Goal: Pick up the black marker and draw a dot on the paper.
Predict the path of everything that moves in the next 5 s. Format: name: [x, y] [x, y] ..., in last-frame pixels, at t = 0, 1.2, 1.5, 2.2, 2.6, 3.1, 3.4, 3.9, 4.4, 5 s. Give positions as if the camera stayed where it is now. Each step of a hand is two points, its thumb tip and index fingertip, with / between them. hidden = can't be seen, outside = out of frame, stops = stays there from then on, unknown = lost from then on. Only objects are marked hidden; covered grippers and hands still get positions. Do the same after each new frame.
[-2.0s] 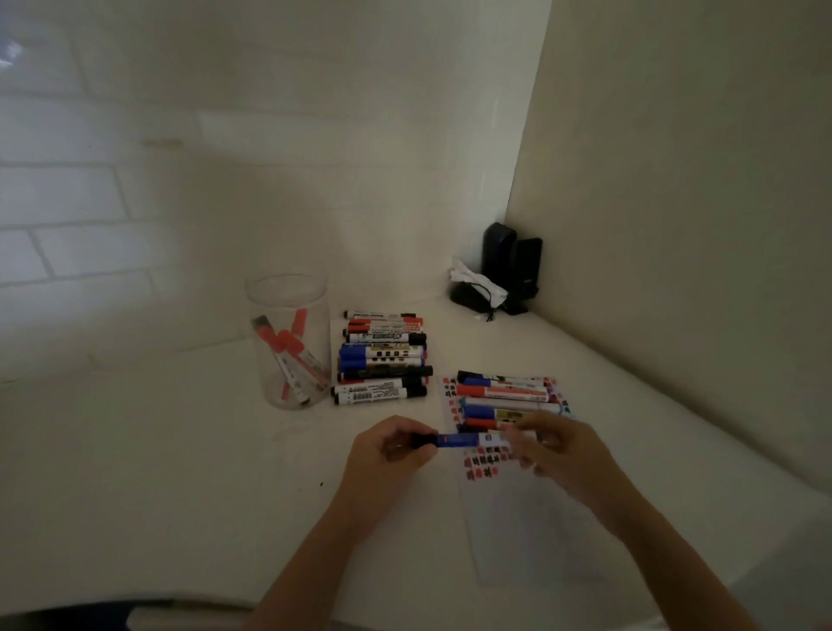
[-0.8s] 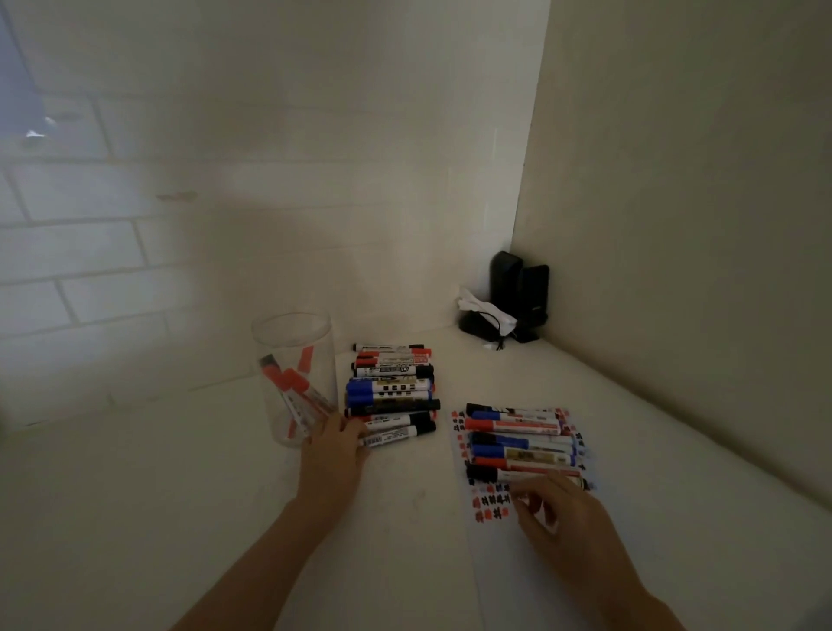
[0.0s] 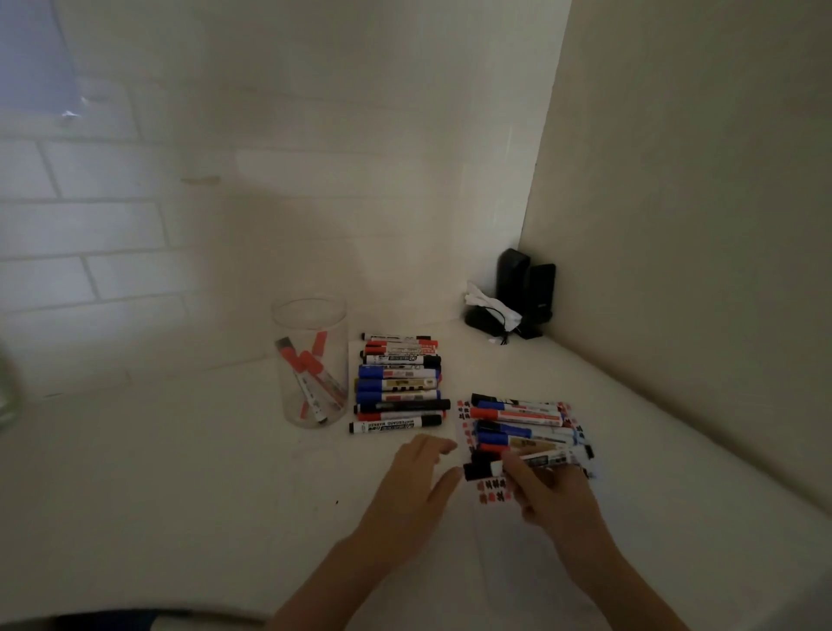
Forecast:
white marker with black cap: [530, 462] [567, 459] [567, 466] [562, 464] [564, 465] [564, 466] [568, 464] [582, 459] [508, 449] [475, 450]
left hand: [461, 462]/[460, 437] [497, 514]/[478, 464] [495, 515]/[474, 466] [496, 516]/[475, 468] [496, 516]/[474, 468] [495, 516]/[474, 467] [494, 508]/[474, 460] [431, 481]/[432, 450] [424, 470]/[427, 446] [427, 468]/[435, 453]
right hand: [505, 451]/[502, 472] [531, 457]/[537, 470] [528, 468]/[536, 470] [525, 467]/[533, 464] [526, 470]/[535, 466] [527, 467]/[534, 469] [531, 468]/[538, 464] [540, 458]/[545, 462] [472, 442]/[461, 464] [443, 447]/[446, 464]

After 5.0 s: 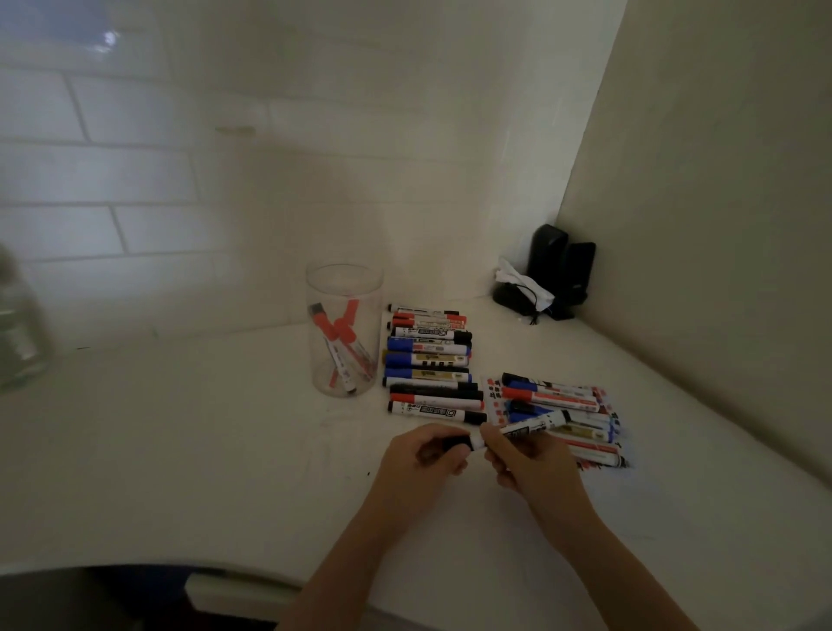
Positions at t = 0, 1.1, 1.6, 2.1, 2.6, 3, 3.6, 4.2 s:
white marker with black cap: [510, 431] [406, 386] [346, 275] [355, 346] stops
white marker with black cap: [437, 412] [437, 412] [437, 412] [436, 411] [517, 357] [594, 439] [593, 414] [586, 433]
left hand: [463, 446]/[472, 432] [394, 359]/[380, 335] [340, 243]/[318, 226] [408, 343]/[405, 345] [400, 431]/[400, 437] [488, 426]/[487, 410] [556, 427]/[567, 428] [565, 442]/[565, 442]
right hand: [482, 426]/[482, 443] [414, 406]/[415, 396] [463, 379]/[458, 380] [443, 407]/[440, 398] [497, 368]/[506, 366] [573, 434]/[567, 437] [563, 408]/[556, 411] [563, 425]/[553, 447]

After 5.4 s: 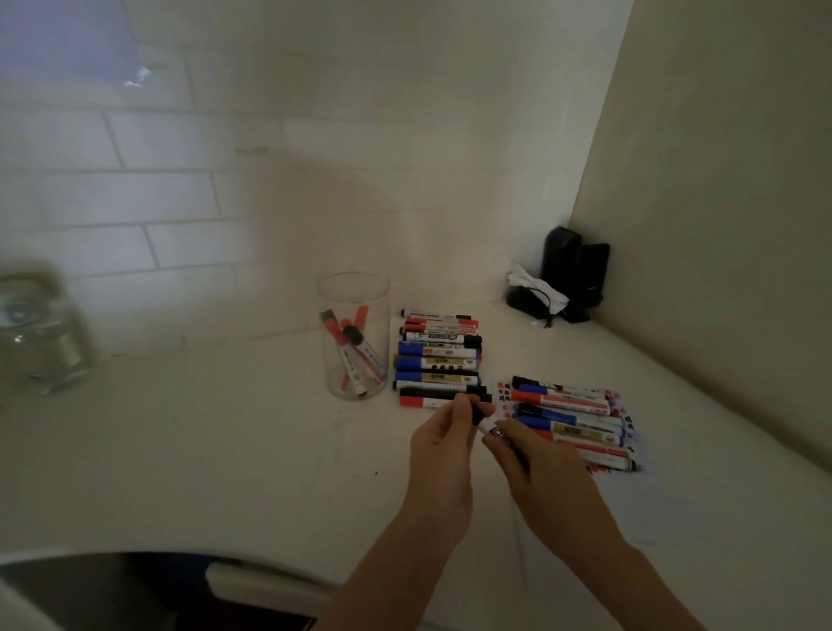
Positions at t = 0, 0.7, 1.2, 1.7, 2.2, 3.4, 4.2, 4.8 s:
white marker with black cap: [502, 433] [607, 471] [614, 434] [621, 457] [624, 452] [620, 453] [627, 452] [584, 442]
left hand: [461, 398]/[489, 404] [500, 434]/[506, 433] [506, 444]/[507, 441] [507, 448]/[510, 443] [509, 444]/[507, 441] [506, 445]/[505, 440] [495, 442]/[502, 430] [496, 461]/[499, 446]
right hand: [484, 433]/[480, 429] [610, 435]/[583, 413] [592, 424]/[571, 440] [580, 451]/[584, 455] [581, 451]/[588, 451] [581, 454]/[585, 449] [604, 438]/[582, 449] [551, 439]/[544, 440]

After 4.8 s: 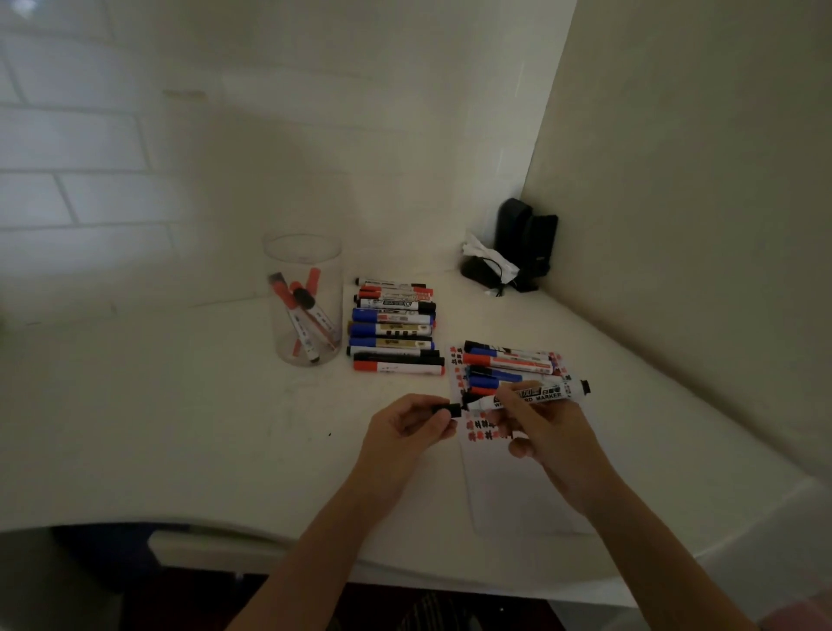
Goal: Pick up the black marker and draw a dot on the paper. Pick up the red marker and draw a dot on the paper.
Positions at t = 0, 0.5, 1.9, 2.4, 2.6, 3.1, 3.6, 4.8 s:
white marker with black cap: [528, 396] [506, 399] [261, 162] [324, 308] stops
white marker with red cap: [398, 368] [398, 368] [398, 368] [398, 368] [398, 368] [389, 368] [467, 379] [444, 399]
left hand: [446, 415]/[450, 402] [446, 413]/[451, 403] [243, 123]/[219, 103] [322, 227]/[310, 241] [347, 277]/[347, 287] [367, 386]/[350, 351] [438, 389]/[445, 380] [415, 370]/[427, 369]
right hand: [498, 392]/[491, 394] [478, 395]/[472, 393] [406, 344]/[397, 344] [422, 365]/[414, 355] [413, 369]/[407, 351] [406, 367]/[410, 356] [436, 375]/[435, 392] [431, 389]/[422, 402]

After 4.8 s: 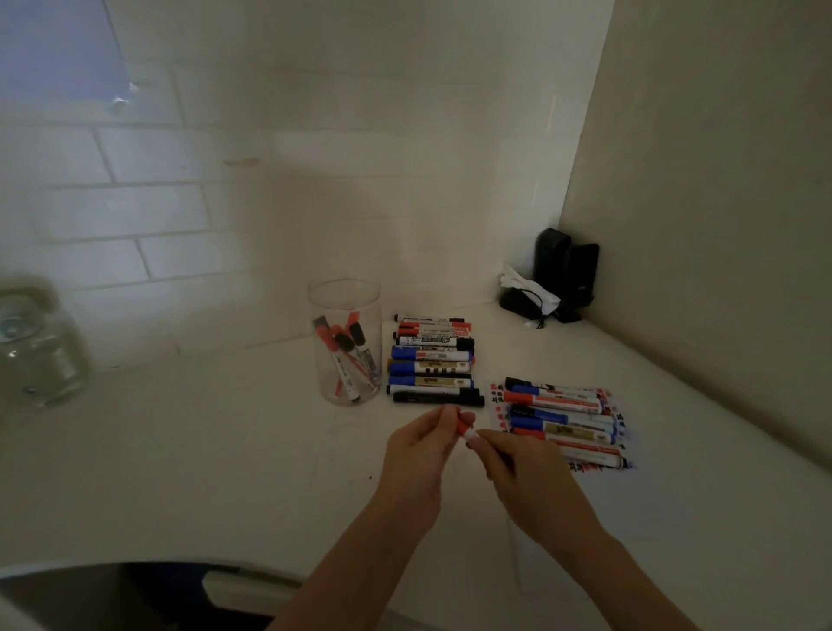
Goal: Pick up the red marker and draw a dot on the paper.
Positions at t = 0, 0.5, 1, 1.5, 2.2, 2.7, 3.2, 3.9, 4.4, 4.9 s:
white marker with red cap: [484, 444] [557, 471] [611, 436] [616, 441] [609, 444] [605, 445] [624, 442] [550, 430] [530, 426] [519, 446]
left hand: [453, 414]/[466, 412] [442, 406]/[453, 406] [502, 435]/[504, 433] [503, 445]/[500, 441] [503, 445]/[499, 439] [503, 444]/[499, 438] [496, 437]/[498, 432] [472, 426]/[472, 415] [474, 431]/[476, 420] [472, 437]/[477, 417]
right hand: [469, 435]/[461, 448] [544, 461]/[536, 444] [576, 438]/[558, 440] [584, 451]/[583, 445] [576, 455]/[575, 444] [573, 457]/[572, 445] [589, 447]/[585, 443] [529, 422]/[528, 420] [507, 420]/[504, 431] [531, 438]/[522, 447]

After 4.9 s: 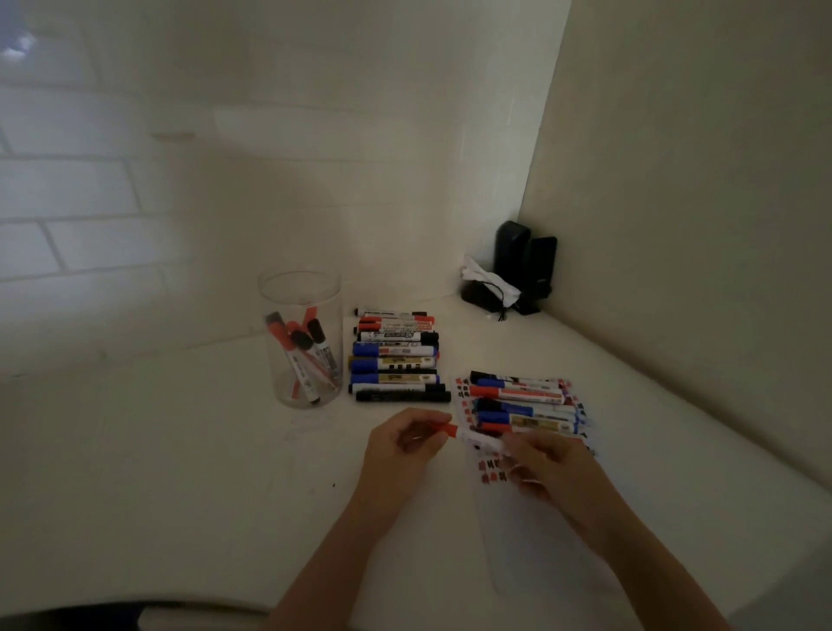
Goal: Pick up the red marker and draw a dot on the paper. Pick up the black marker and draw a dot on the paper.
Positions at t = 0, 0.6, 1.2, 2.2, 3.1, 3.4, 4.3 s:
white marker with red cap: [491, 444] [531, 409] stops
all-black marker: [403, 396] [403, 396] [408, 400] [491, 444] [508, 436] [511, 447] [585, 443]
left hand: [441, 435]/[446, 415] [392, 422]/[406, 401] [397, 394]/[392, 375] [448, 444]/[460, 450] [476, 447]/[482, 444] [493, 458]/[503, 455] [478, 447]/[471, 440]
right hand: [502, 434]/[492, 443] [545, 408]/[543, 401] [528, 446]/[521, 427] [489, 418]/[473, 436] [486, 425]/[478, 445] [498, 440]/[490, 453] [547, 444]/[554, 438]

